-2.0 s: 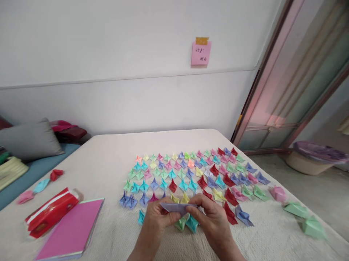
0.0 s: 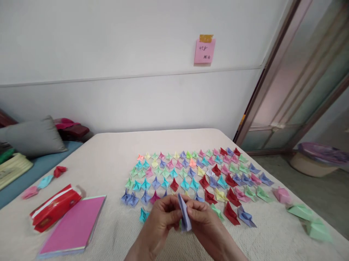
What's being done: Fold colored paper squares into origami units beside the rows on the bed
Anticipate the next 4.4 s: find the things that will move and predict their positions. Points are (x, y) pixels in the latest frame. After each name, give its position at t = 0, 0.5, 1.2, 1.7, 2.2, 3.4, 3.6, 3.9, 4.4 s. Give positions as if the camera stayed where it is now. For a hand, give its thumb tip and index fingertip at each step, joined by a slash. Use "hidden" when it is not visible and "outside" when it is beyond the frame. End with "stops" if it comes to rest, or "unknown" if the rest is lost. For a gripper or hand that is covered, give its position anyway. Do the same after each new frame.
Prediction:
lavender folded origami paper: (184, 212) (185, 211) (182, 209) (182, 209) (181, 208) (180, 205) stops
left hand: (185, 212)/(183, 209) (181, 206)/(180, 213) (182, 211)/(175, 210) (180, 206)/(176, 205) (180, 210)/(177, 208) (172, 204)/(172, 205) (173, 200)/(174, 200) (180, 203)/(176, 202) (182, 206)/(176, 202)
right hand: (187, 208)/(188, 216) (190, 207)/(194, 212) (183, 211)/(189, 212) (184, 208)/(184, 207) (185, 209)/(185, 210) (187, 211)/(183, 216) stops

